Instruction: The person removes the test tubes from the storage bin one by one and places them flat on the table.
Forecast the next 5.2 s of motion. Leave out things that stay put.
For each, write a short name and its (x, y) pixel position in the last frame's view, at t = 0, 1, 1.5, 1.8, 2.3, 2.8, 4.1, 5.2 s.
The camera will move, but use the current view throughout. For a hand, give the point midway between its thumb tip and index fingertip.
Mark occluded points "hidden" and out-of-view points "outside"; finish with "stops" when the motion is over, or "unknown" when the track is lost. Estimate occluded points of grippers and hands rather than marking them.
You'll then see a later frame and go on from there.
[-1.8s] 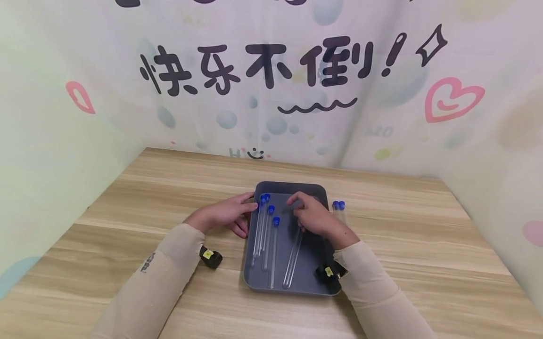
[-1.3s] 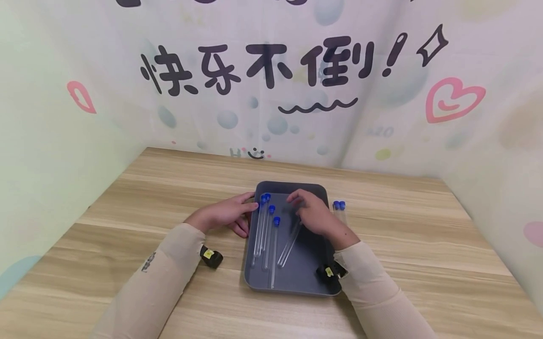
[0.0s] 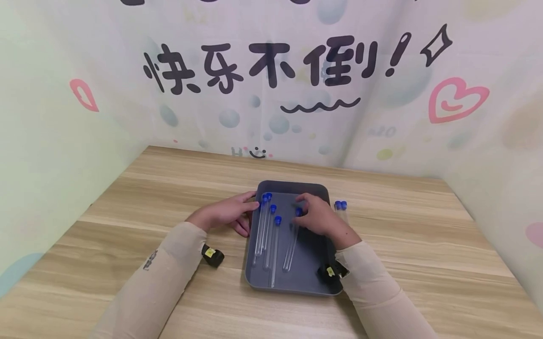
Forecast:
clear test tube with blue cap: (293, 240) (293, 242) (294, 237) (297, 235) (299, 228) (316, 216) (363, 222) (377, 229)
right hand: (293, 210) (290, 216) (291, 211) (292, 206) (292, 201) (305, 190) (346, 198) (353, 206)

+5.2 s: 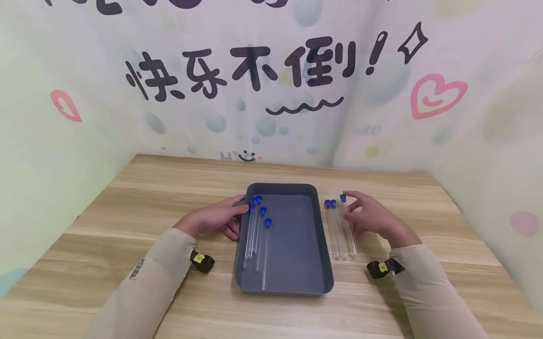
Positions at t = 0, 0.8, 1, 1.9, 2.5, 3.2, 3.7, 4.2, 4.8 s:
clear test tube with blue cap: (349, 225) (349, 229) (348, 229) (337, 230) stops
right hand: (341, 204) (340, 209) (340, 209) (341, 203) (334, 196) (304, 195) (277, 194) (265, 203) (263, 215)

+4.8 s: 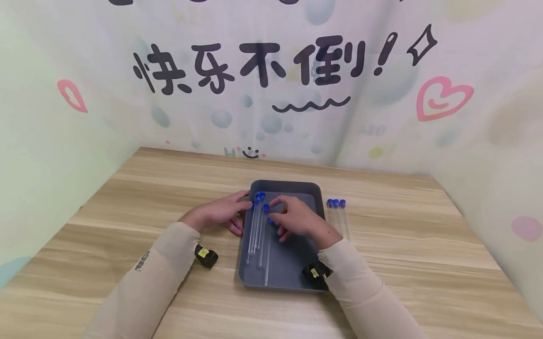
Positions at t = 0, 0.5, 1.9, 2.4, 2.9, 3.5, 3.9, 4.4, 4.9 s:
clear test tube with blue cap: (268, 251) (269, 251) (268, 247) (270, 245) (272, 235) (285, 219) (305, 212) (330, 210) (340, 213)
right hand: (268, 212) (268, 219) (264, 223) (263, 218) (268, 209) (283, 192) (303, 184) (328, 183) (335, 184)

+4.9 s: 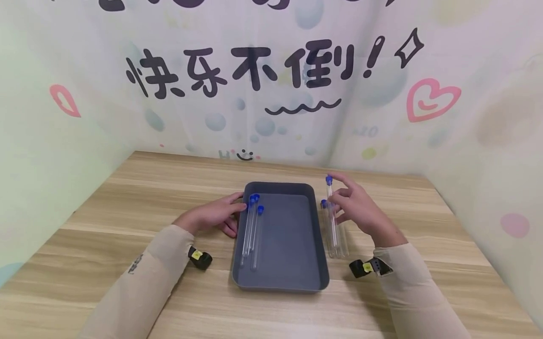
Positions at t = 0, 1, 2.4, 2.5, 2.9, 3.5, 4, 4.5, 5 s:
clear test tube with blue cap: (332, 213) (356, 224) (348, 231) (324, 226) stops
right hand: (327, 185) (343, 195) (341, 206) (342, 203) (341, 193) (312, 191) (282, 189) (264, 194) (258, 204)

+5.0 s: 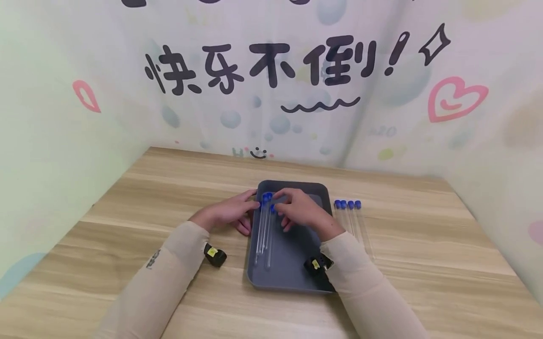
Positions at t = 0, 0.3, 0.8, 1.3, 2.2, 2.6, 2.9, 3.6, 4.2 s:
clear test tube with blue cap: (270, 238) (270, 238) (270, 241) (269, 246) (269, 250) (269, 250) (268, 248) (269, 246) (272, 239)
right hand: (273, 202) (272, 207) (270, 215) (269, 220) (268, 223) (267, 222) (266, 219) (262, 220) (266, 215)

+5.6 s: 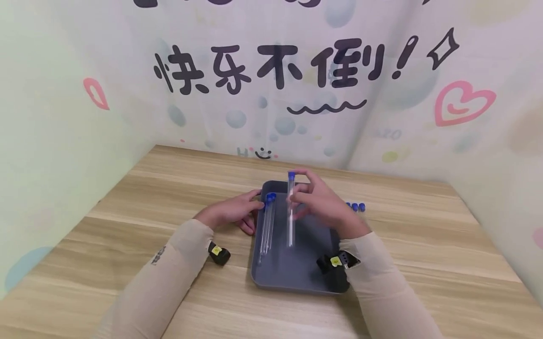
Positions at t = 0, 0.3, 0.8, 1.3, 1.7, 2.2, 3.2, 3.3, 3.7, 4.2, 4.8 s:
clear test tube with blue cap: (291, 209) (304, 208) (334, 212) (358, 220) (370, 219) (379, 223) (379, 228) (379, 228) (375, 232) stops
right hand: (289, 183) (301, 181) (331, 185) (353, 194) (365, 193) (376, 197) (370, 207) (370, 207) (369, 209) (371, 204) (360, 196)

